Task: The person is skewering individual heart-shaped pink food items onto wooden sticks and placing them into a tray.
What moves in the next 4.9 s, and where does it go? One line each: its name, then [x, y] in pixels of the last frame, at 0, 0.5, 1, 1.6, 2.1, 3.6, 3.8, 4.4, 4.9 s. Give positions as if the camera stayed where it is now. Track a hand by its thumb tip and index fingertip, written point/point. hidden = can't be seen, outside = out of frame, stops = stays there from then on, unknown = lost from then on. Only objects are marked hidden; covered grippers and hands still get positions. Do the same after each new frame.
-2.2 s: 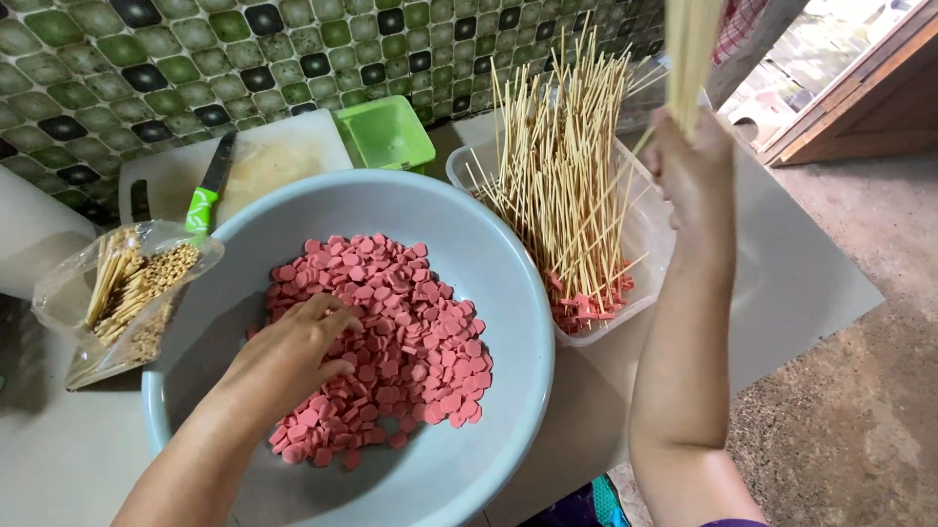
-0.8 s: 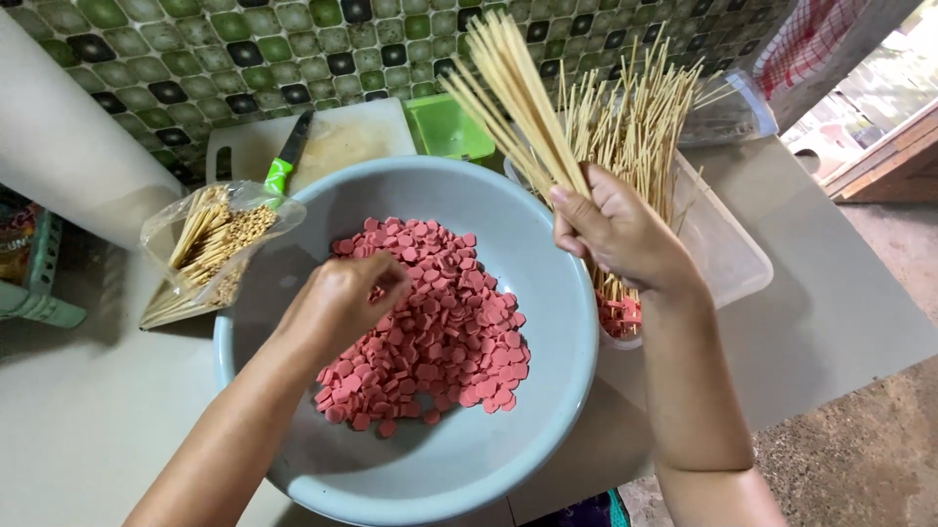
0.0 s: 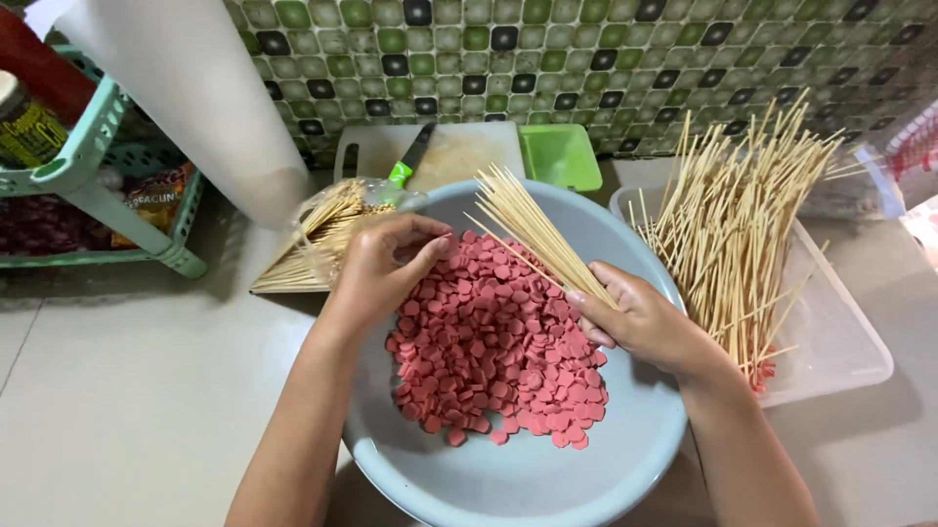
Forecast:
bundle of wooden skewers: [545, 242] [555, 231] [538, 244] [534, 250] [537, 248] [534, 253] [533, 253] [533, 254] [582, 235]
single wooden skewer: [516, 253] [514, 254] [507, 268] [507, 275] [512, 275] [511, 280] [510, 280] [512, 284] [524, 271]
left hand: [446, 242]/[450, 230] [441, 241]/[447, 226] [438, 237]/[444, 223] [442, 237]/[450, 226] [443, 242]/[453, 230] [444, 245]/[450, 243] [445, 246]/[449, 244] [446, 249]/[452, 251] [435, 242]/[439, 247]
right hand: [566, 289]/[577, 308] [560, 286]/[580, 311] [564, 300]/[569, 317] [566, 303]/[560, 312] [568, 304]/[563, 311] [563, 307]/[559, 315] [565, 307]/[560, 318] [563, 308]/[559, 318] [608, 311]/[596, 303]

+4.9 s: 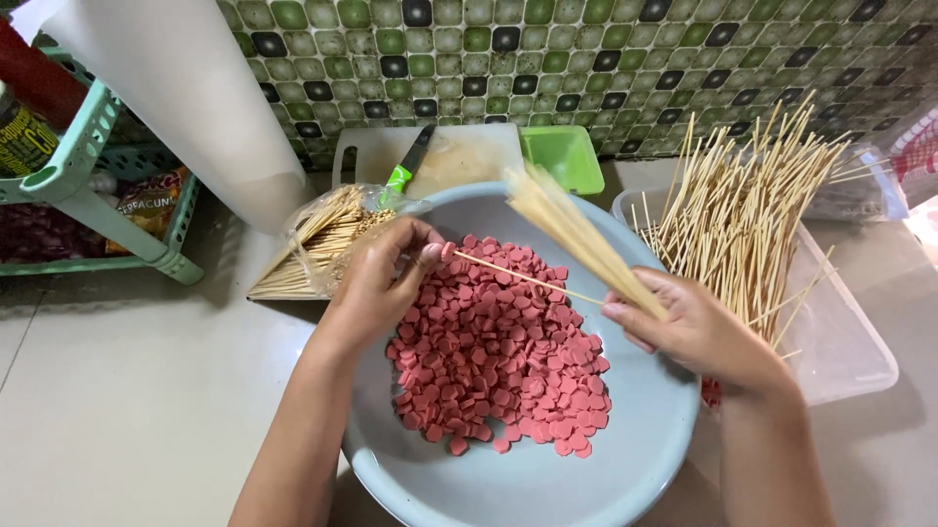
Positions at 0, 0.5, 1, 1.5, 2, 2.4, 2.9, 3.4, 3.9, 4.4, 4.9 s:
bundle of wooden skewers: [586, 242] [717, 179] [924, 148] outside outside [934, 169] [937, 164] outside [713, 171] [548, 242] [535, 259]
single wooden skewer: [528, 278] [579, 292] [693, 247] [854, 268] hidden hidden hidden hidden hidden hidden hidden
pink food slice: [447, 253] [477, 314] [562, 266] [718, 309] hidden hidden hidden hidden hidden hidden hidden
pink food slice: hidden hidden hidden hidden hidden hidden hidden hidden hidden [456, 276] [446, 254]
left hand: [436, 249]/[441, 254] [471, 320]/[463, 326] [472, 339]/[467, 339] [473, 359]/[474, 350] [456, 352]/[450, 332] [447, 333]/[447, 342] [448, 322]/[462, 323] [437, 318]/[462, 317] [469, 318]/[470, 310] [458, 293]/[459, 274] [441, 259]/[451, 245]
right hand: [613, 319]/[601, 310] [691, 269]/[698, 266] [830, 224]/[830, 239] outside [926, 212]/[919, 210] [885, 208]/[886, 201] [892, 202]/[872, 206] [918, 200]/[928, 202] [715, 257]/[708, 245] [571, 303]/[572, 312] [568, 316]/[562, 314]

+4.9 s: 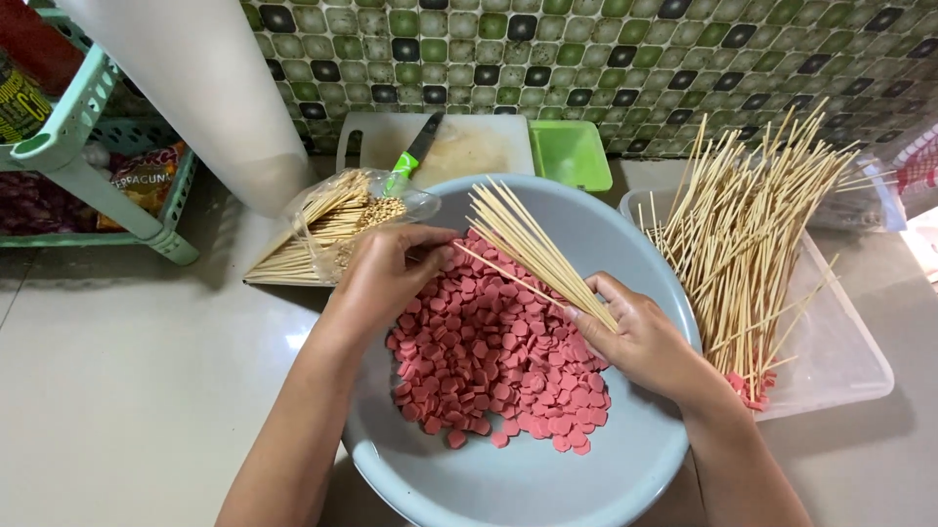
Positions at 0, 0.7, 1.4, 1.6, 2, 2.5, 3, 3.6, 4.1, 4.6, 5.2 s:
bundle of wooden skewers: [542, 255] [541, 256] [545, 255] [546, 254] [544, 254] [541, 258] [540, 260] [539, 261] [539, 259] [545, 253] [615, 225]
single wooden skewer: [509, 275] [510, 278] [517, 278] [521, 278] [519, 280] [516, 282] [516, 285] [516, 287] [515, 285] [512, 277] [540, 270]
left hand: [446, 251]/[456, 238] [446, 246]/[453, 233] [454, 253]/[460, 238] [460, 260]/[466, 237] [441, 243]/[462, 238] [448, 247]/[453, 250] [453, 248]/[452, 253] [454, 252]/[456, 255] [450, 257]/[450, 256] [442, 241]/[449, 247] [444, 241]/[444, 247]
right hand: [573, 314]/[566, 312] [577, 316]/[567, 311] [583, 315]/[575, 311] [582, 313]/[576, 310] [580, 315]/[574, 313] [574, 317]/[566, 315] [572, 319]/[564, 317] [572, 318]/[564, 318] [570, 318]/[564, 318] [567, 309]/[564, 313] [634, 309]/[625, 311]

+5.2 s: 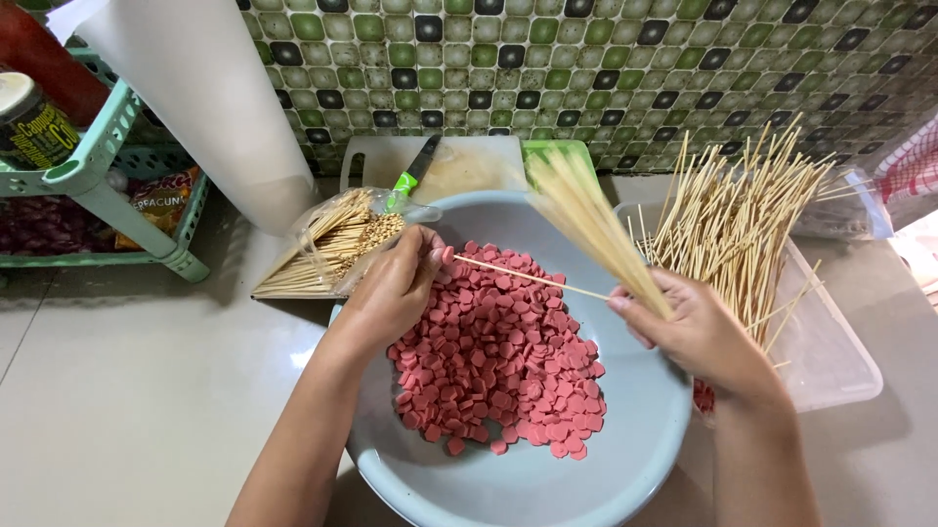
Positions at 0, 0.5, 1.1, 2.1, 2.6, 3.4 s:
bundle of wooden skewers: [601, 234] [696, 192] [733, 173] outside outside [878, 186]
single wooden skewer: [532, 278] [574, 285] [591, 283] [857, 269] [857, 290] hidden
pink food slice: [447, 256] [472, 300] [483, 308] [712, 276] [747, 329] hidden
left hand: [441, 251]/[442, 257] [458, 299]/[462, 310] [466, 315]/[466, 322] [462, 361]/[475, 309] [467, 352]/[491, 304] [478, 350]/[484, 302]
right hand: [622, 313]/[613, 315] [681, 270]/[675, 276] [697, 253]/[697, 259] outside outside [850, 222]/[838, 239]

